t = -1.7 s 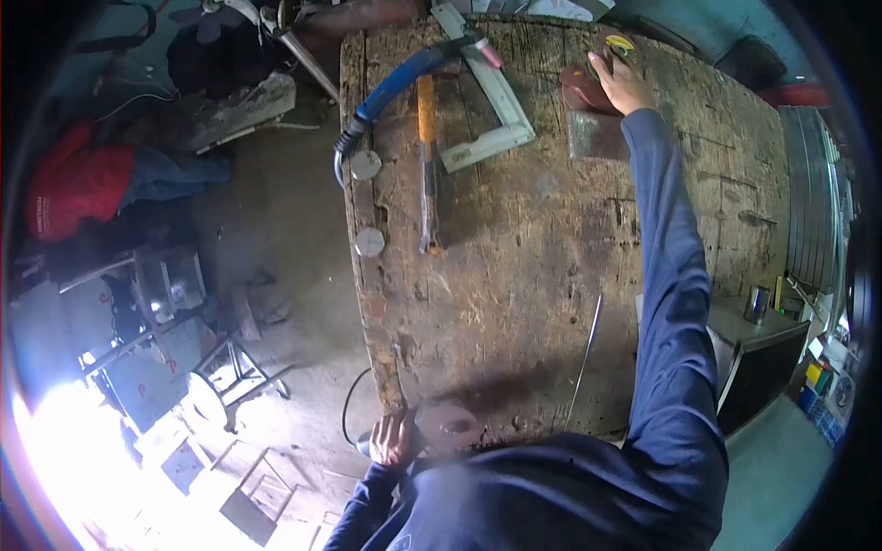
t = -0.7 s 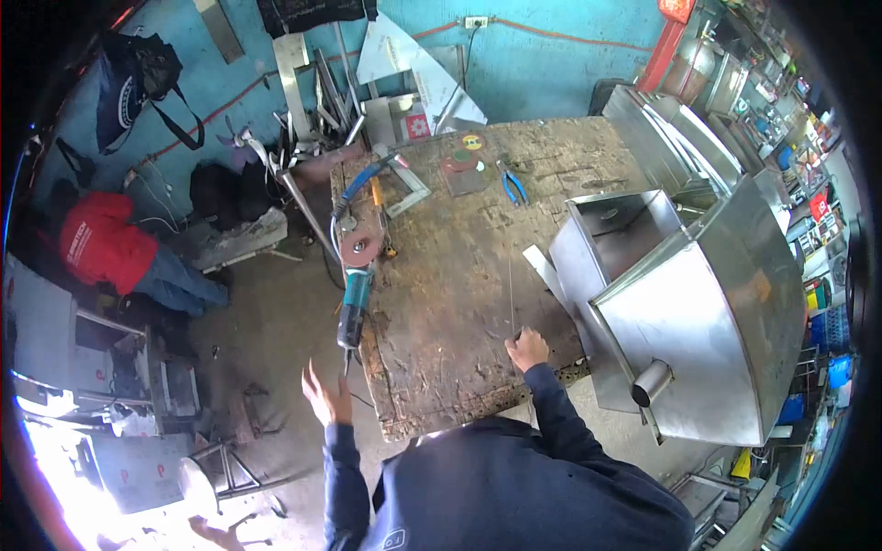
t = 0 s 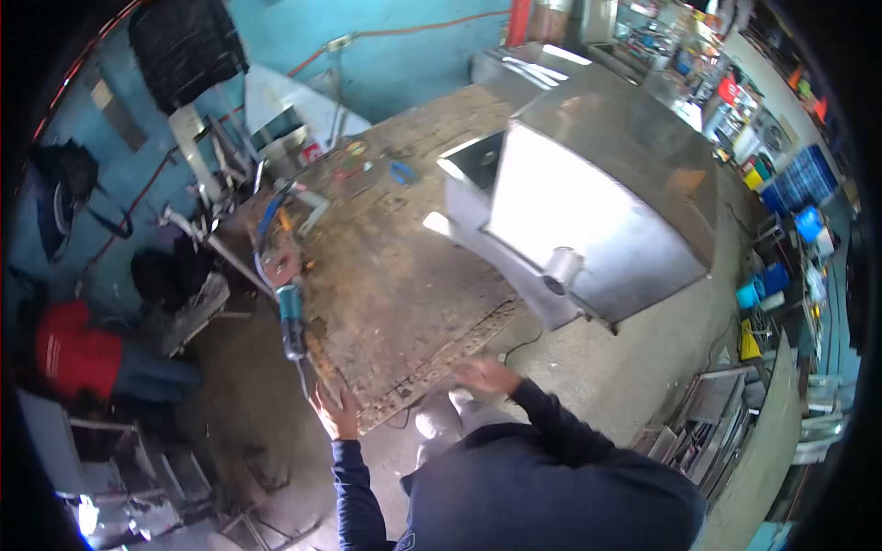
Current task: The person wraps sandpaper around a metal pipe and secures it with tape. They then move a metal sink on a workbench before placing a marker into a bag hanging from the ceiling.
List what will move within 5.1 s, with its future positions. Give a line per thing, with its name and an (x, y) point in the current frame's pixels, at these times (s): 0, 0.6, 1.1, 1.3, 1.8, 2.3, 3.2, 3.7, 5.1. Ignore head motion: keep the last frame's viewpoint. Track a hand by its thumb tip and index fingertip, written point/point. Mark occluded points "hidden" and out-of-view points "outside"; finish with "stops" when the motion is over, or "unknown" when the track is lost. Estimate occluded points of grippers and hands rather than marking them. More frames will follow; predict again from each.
stainless steel sink box with pipe stub: (599, 200) (599, 200) (596, 182) (586, 182) (560, 295) (391, 352) (403, 316) stops
stainless steel sink box with pipe stub: (471, 186) (471, 186) (471, 186) (471, 186) (471, 186) (471, 186) (534, 227) (573, 201) (561, 216)
left hand: (345, 388)/(319, 376) (511, 157)/(480, 139) (522, 105)/(497, 122) (517, 117)/(503, 140) (503, 528)/outside (377, 500)/(360, 489) (571, 287)/(543, 271) (560, 289)/(549, 290) (510, 239)/(496, 245)
right hand: (459, 372)/(455, 360) (700, 286)/(695, 275) (710, 153)/(693, 144) (708, 147)/(685, 131) (644, 77)/(588, 64) (408, 175)/(373, 199) (621, 197)/(618, 206) (652, 172)/(643, 170) (635, 216)/(630, 222)

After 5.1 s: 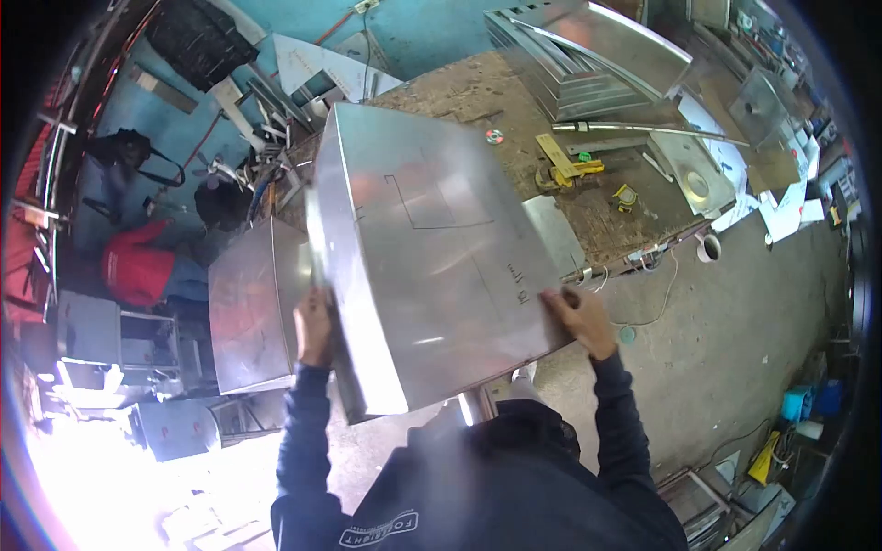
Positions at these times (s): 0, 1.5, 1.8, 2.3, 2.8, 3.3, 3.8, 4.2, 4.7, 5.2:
stainless steel sink box with pipe stub: (427, 262) (464, 229) stops
white marker pen: (657, 167) (657, 167) (657, 167) (657, 167) (657, 167) (657, 167) (659, 171) (668, 189) (661, 196) (673, 196)
left hand: (323, 285)/(326, 283) outside outside unknown
right hand: (542, 295)/(554, 295) outside outside unknown

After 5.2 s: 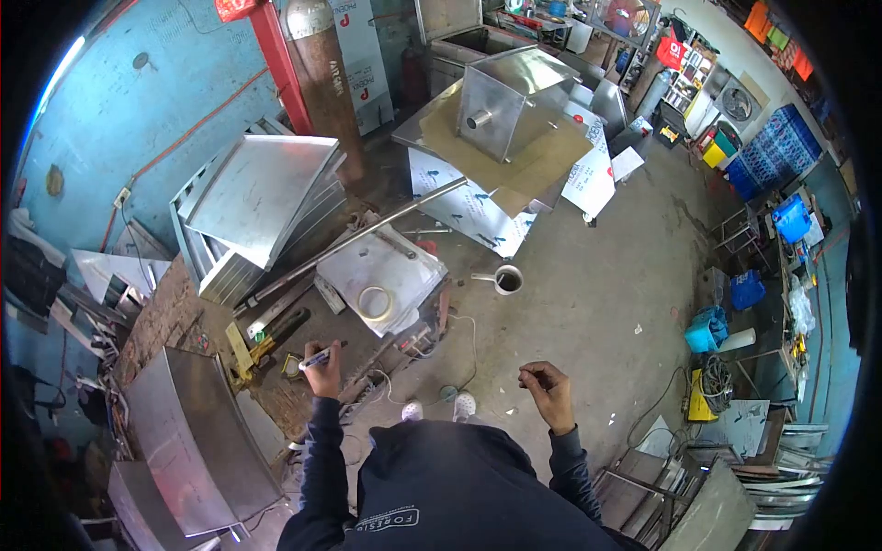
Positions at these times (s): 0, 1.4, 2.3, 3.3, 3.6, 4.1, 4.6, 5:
white marker pen: (320, 357) (379, 380) (340, 474) outside outside outside (151, 543) (114, 490)
left hand: (336, 340)/(328, 343) (402, 363)/(399, 360) (346, 460)/(345, 457) outside outside outside outside unknown
right hand: (524, 372)/(523, 367) (553, 371)/(555, 366) (453, 374)/(455, 370) outside outside outside outside (119, 500)/(118, 499)

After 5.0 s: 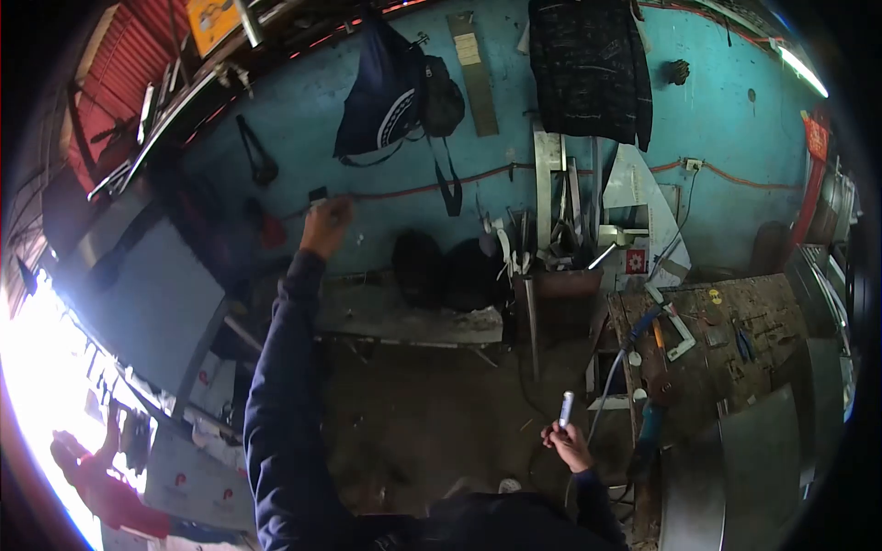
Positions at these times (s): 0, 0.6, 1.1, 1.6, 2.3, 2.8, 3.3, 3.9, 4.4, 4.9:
white marker pen: (565, 412) (589, 329) (600, 273) (466, 60) (434, 23) (430, 8) hidden hidden hidden hidden
black leather shoulder bag: (440, 99) (440, 99) (438, 97) (424, 100) (408, 77) (370, 52) (442, 48) (473, 16) (417, 24) (385, 39)
navy drawstring bag with white print: (379, 96) (379, 96) (400, 90) (393, 66) (424, 65) stops
left hand: (350, 207)/(346, 196) (410, 36)/(410, 33) (424, 39)/(409, 33) (406, 49)/(394, 46) (373, 31)/(369, 33) outside outside outside outside (398, 3)/outside
right hand: (549, 432)/(553, 430) (581, 413)/(585, 413) (581, 275)/(588, 276) (458, 64)/(461, 68) (416, 33)/(420, 41) (416, 14)/(413, 25) (476, 106)/(463, 101) (513, 31)/(500, 34) (452, 33)/(436, 45) (395, 54)/(383, 65)

